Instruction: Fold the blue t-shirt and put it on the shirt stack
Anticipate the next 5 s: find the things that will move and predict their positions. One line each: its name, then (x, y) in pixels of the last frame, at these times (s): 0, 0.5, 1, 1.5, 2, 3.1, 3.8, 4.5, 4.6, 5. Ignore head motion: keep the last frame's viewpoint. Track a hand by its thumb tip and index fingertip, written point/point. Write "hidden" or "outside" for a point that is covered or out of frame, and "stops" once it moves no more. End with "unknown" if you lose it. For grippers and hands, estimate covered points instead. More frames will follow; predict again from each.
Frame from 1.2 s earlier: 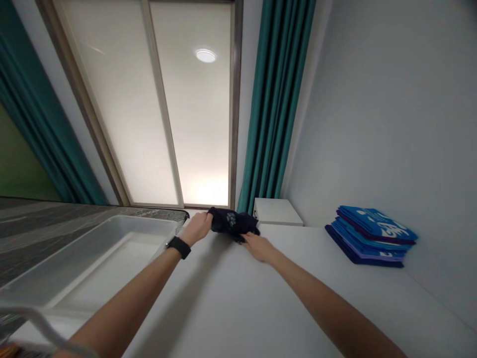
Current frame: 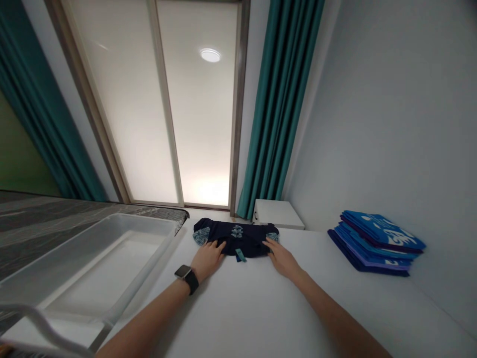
navy blue t-shirt with patterned sleeves: (236, 235) (244, 252) (241, 251) (267, 260) (246, 269) (257, 281) (253, 280) stops
left hand: (223, 254)/(227, 243) (222, 274)/(228, 266) (220, 247)/(221, 237) (246, 260)/(244, 244) (225, 280)/(218, 257) (234, 242)/(227, 231) (227, 243)/(223, 240) (224, 240)/(224, 242) (224, 240)/(222, 241) (219, 240)/(215, 255)
right hand: (271, 254)/(263, 243) (298, 284)/(280, 269) (260, 253)/(251, 242) (282, 268)/(281, 252) (259, 286)/(255, 265) (279, 258)/(282, 245) (277, 235)/(277, 229) (278, 251)/(277, 245) (280, 249)/(278, 249) (283, 249)/(281, 251)

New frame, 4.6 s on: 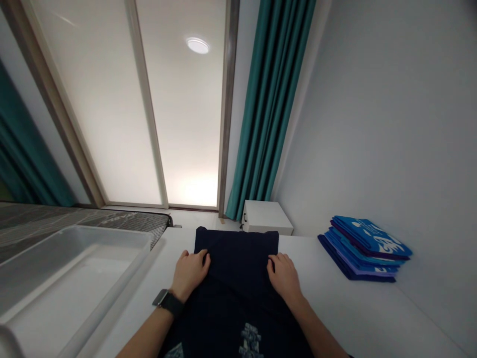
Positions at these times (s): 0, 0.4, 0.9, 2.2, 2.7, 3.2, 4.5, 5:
left hand: (209, 254)/(207, 254) (203, 254)/(198, 272) (202, 254)/(204, 242) (198, 236)/(200, 233) (209, 236)/(204, 222) (213, 237)/(208, 227) (205, 233)/(208, 230) (203, 233)/(203, 223)
right hand: (272, 260)/(269, 260) (274, 261)/(272, 262) (276, 263)/(274, 255) (275, 240)/(276, 228) (276, 240)/(269, 238) (278, 242)/(269, 237) (277, 242)/(269, 239) (279, 240)/(274, 231)

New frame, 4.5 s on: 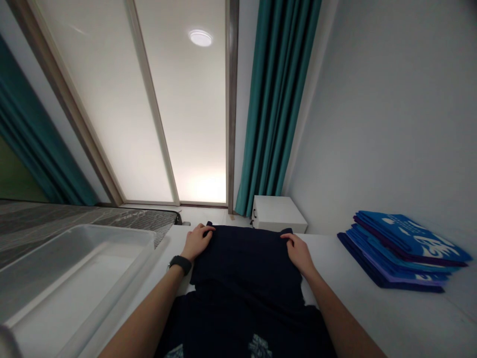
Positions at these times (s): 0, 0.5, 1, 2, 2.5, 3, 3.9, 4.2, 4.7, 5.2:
navy blue t-shirt with patterned sleeves: (247, 295) (248, 296) (248, 300) (250, 299) (251, 302) (251, 301) (251, 301) (249, 300) (246, 297) (252, 286)
left hand: (210, 231)/(214, 228) (209, 231)/(208, 220) (213, 249)/(211, 233) (226, 243)/(220, 229) (227, 242)/(220, 229) (227, 240)/(221, 228) (229, 264)/(226, 246) (223, 259)/(222, 244) (222, 248)/(225, 243) (233, 278)/(229, 257)
right hand: (289, 240)/(280, 238) (292, 238)/(285, 228) (287, 237)/(281, 235) (295, 237)/(288, 233) (269, 267)/(274, 249) (273, 255)/(276, 241) (270, 249)/(269, 236) (271, 248)/(269, 236) (267, 289)/(266, 265) (264, 264)/(264, 245)

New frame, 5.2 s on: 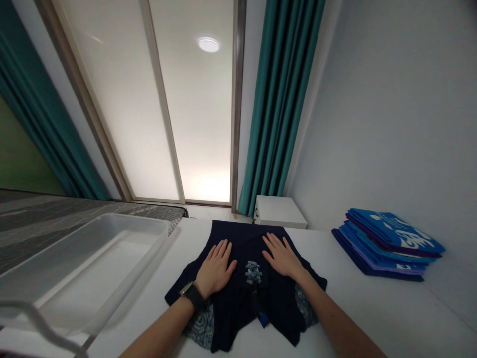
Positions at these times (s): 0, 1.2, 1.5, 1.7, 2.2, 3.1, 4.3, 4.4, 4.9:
left hand: (235, 262)/(232, 245) (233, 304)/(243, 277) (230, 297)/(241, 278) (219, 282)/(227, 269) (213, 276)/(219, 262) (275, 295)/(279, 269) (289, 325)/(303, 300) (289, 325)/(304, 302) (295, 346)/(311, 315)

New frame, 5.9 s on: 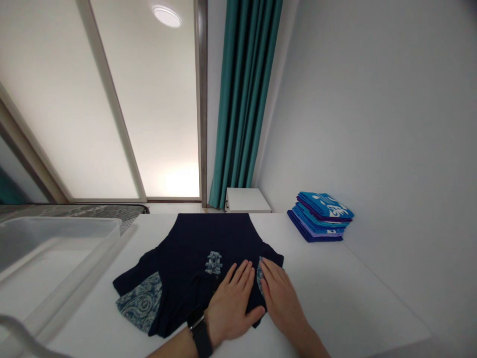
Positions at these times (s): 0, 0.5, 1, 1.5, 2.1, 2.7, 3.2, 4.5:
left hand: (263, 310)/(258, 271) (263, 312)/(262, 273) (263, 316)/(261, 274) (265, 314)/(260, 280) (265, 315)/(261, 281) (264, 311)/(262, 273) (262, 315)/(263, 288) (257, 326)/(264, 314)
right hand: (265, 277)/(259, 261) (262, 288)/(258, 266) (277, 280)/(274, 264) (277, 281)/(277, 267) (281, 282)/(271, 270) (268, 287)/(263, 281) (276, 286)/(269, 289) (282, 261)/(283, 264)

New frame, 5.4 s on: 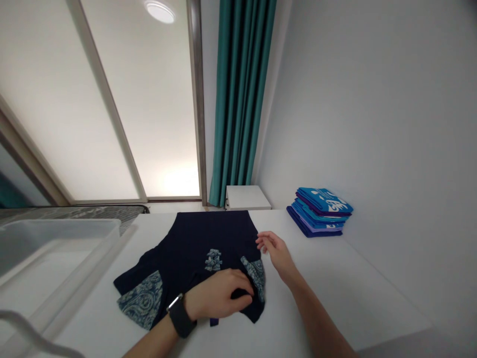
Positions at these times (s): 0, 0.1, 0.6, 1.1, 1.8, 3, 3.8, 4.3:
left hand: (251, 298)/(256, 302) (244, 275)/(249, 277) (240, 245)/(234, 245) (237, 251)/(234, 254) (230, 249)/(234, 251) (233, 251)/(237, 254) (237, 261)/(238, 253) (237, 260)/(237, 253)
right hand: (263, 238)/(258, 237) (270, 235)/(266, 233) (256, 244)/(255, 234) (255, 238)/(253, 235) (257, 234)/(254, 235) (256, 237)/(246, 232) (252, 237)/(249, 239) (254, 232)/(253, 236)

